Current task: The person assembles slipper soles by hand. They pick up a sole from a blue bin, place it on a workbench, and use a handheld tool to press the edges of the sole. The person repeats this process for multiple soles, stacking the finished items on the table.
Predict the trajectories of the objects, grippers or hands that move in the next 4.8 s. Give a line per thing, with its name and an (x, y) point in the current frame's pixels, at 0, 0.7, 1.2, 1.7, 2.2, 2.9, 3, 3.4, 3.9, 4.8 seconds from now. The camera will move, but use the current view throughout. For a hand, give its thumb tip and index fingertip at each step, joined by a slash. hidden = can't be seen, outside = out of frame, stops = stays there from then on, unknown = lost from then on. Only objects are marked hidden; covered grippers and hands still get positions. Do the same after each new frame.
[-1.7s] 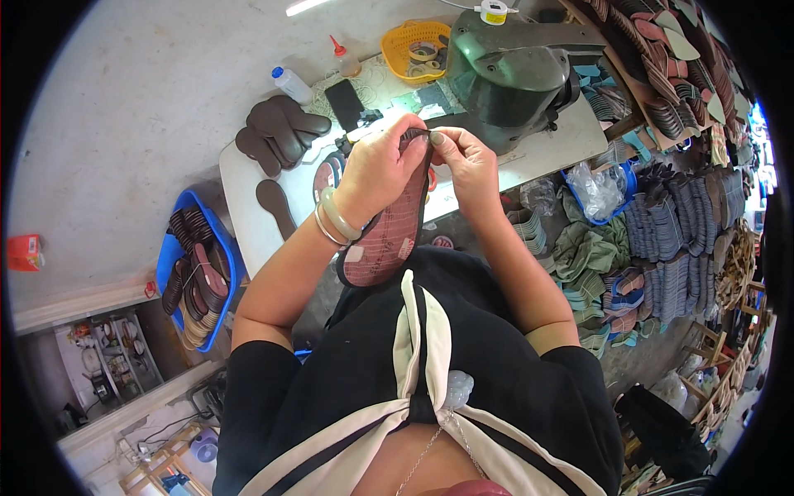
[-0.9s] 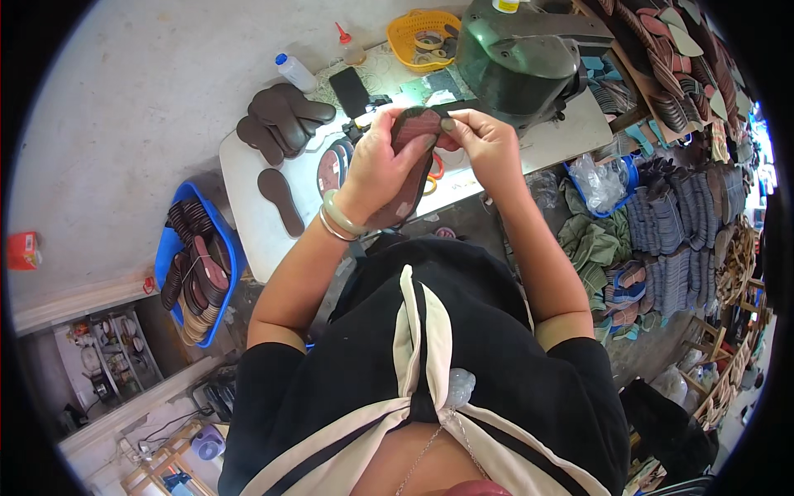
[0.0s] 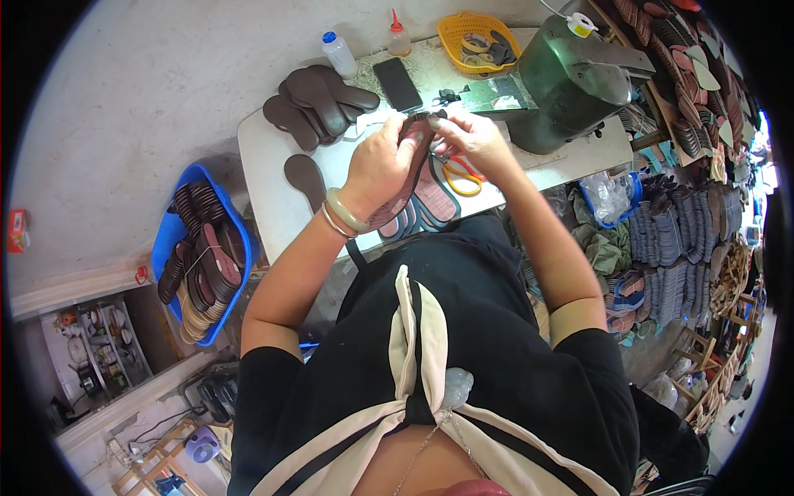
pink and brown slipper sole: (404, 181) (384, 158) (404, 157) (380, 134) (394, 157) (411, 172) (422, 175) (437, 163) (412, 158) (421, 171)
left hand: (414, 138)/(410, 126) (401, 117)/(395, 114) (427, 126)/(429, 111) (430, 116)/(426, 112) (430, 116)/(426, 106) (428, 111)/(415, 103) (427, 113)/(412, 102) (427, 110)/(414, 107) (408, 151)/(411, 137) (409, 119)/(415, 121)
right hand: (432, 125)/(430, 131) (471, 130)/(468, 123) (436, 128)/(436, 139) (441, 127)/(439, 140) (446, 123)/(443, 137) (449, 124)/(444, 135) (443, 150)/(439, 155) (446, 175)/(436, 175) (441, 146)/(426, 144) (434, 172)/(429, 182)

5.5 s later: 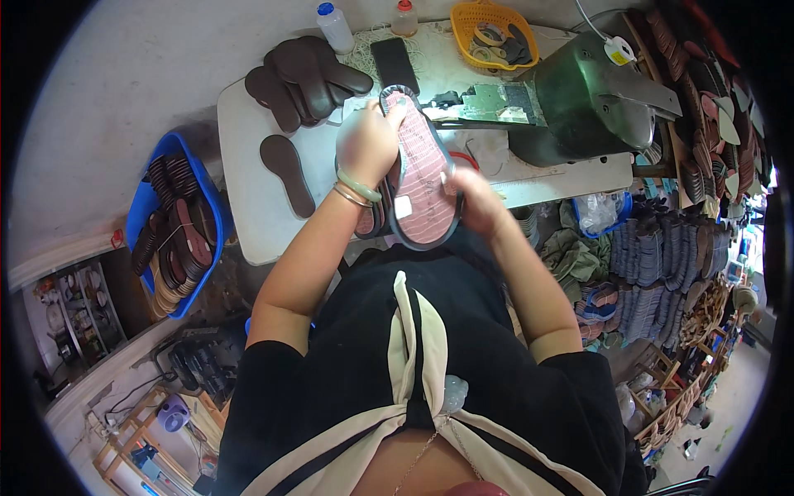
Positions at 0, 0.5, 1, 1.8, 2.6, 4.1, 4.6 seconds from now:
pink and brown slipper sole: (421, 170) (441, 167) (433, 138) (406, 107) (399, 121) (417, 111) (342, 141)
left hand: (404, 108)/(403, 105) (425, 110)/(409, 96) (410, 82)/(404, 84) (416, 112)/(418, 79) (406, 108)/(394, 92) (404, 76)/(388, 80) (337, 109)/(350, 117)
right hand: (440, 176)/(424, 171) (450, 203)/(436, 193) (436, 186)/(420, 190) (417, 136)/(405, 146) (434, 117)/(422, 139) (445, 138)/(435, 146) (379, 141)/(369, 158)

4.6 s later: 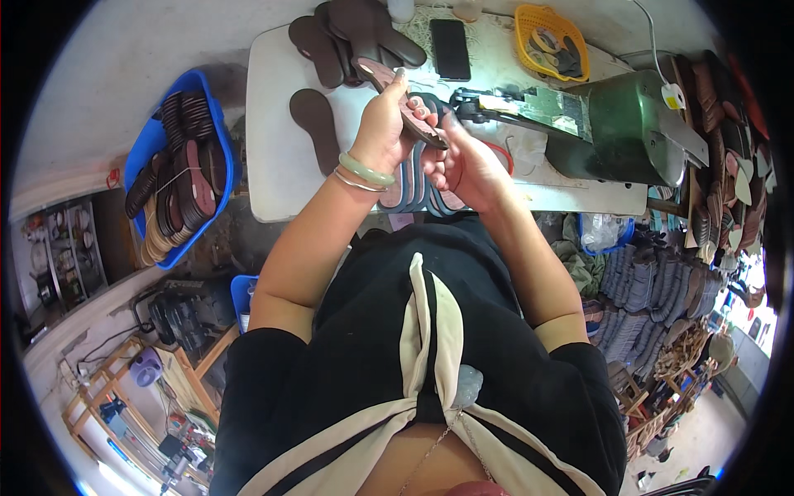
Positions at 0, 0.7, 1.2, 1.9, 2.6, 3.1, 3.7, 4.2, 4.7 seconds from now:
pink and brown slipper sole: (404, 107) (314, 134) (326, 115) stops
pink and brown slipper sole: (392, 186) (392, 186) (392, 153) (418, 143) (459, 118) (496, 96) (486, 75) (463, 68) (452, 112)
left hand: (401, 73)/(412, 86) (305, 135)/(287, 121) (399, 153)/(365, 129) (375, 130)/(389, 128) (438, 118)/(444, 109) (470, 83)/(470, 86) (483, 101)/(491, 65) (476, 88)/(474, 78) (476, 96)/(473, 80)
right hand: (446, 117)/(427, 131) (423, 174)/(416, 172) (418, 172)/(422, 156) (433, 135)/(423, 125) (447, 180)/(472, 128) (524, 156)/(500, 154) (494, 127)/(477, 132) (486, 107)/(469, 121) (493, 118)/(479, 129)

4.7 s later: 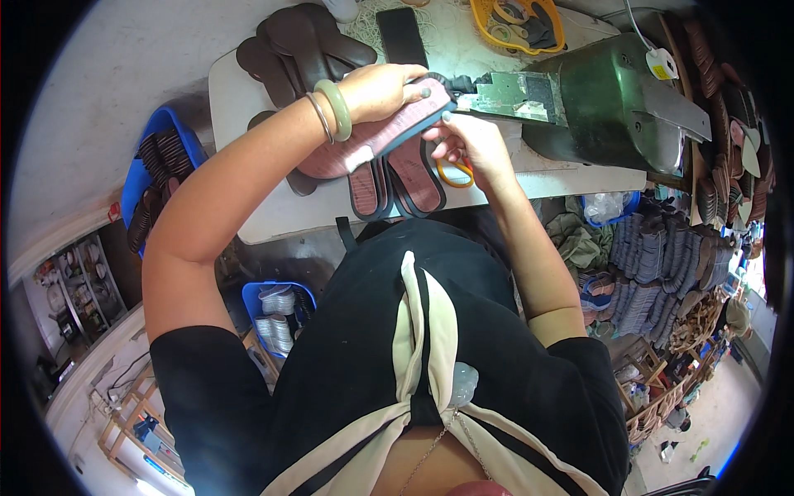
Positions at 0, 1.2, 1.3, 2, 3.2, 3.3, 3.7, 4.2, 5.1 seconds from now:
pink and brown slipper sole: (376, 134) (425, 111) (426, 109) (407, 100) (399, 144) (401, 145) (404, 178) (388, 218) (358, 223)
left hand: (424, 94)/(422, 74) (428, 57)/(394, 53) (427, 56)/(394, 52) (397, 44)/(359, 32) (421, 99)/(402, 80) (422, 100)/(403, 79) (417, 150)/(411, 118) (395, 192)/(400, 163) (358, 176)/(370, 150)
right hand: (446, 115)/(433, 129) (435, 155)/(420, 161) (439, 146)/(425, 149) (429, 142)/(409, 147) (451, 106)/(435, 125) (451, 107)/(435, 128) (436, 140)/(436, 136) (417, 165)/(415, 151) (396, 150)/(391, 128)

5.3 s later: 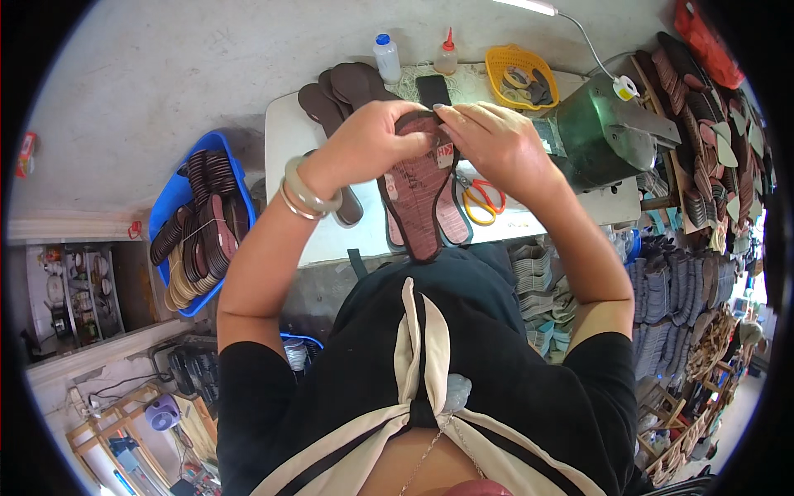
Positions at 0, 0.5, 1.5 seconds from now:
pink and brown slipper sole: (417, 186) (408, 210) (419, 210)
left hand: (429, 144)/(433, 129) (423, 157)/(432, 144) (437, 165)/(446, 155)
right hand: (458, 141)/(446, 111) (453, 163)/(445, 142) (460, 157)/(459, 143)

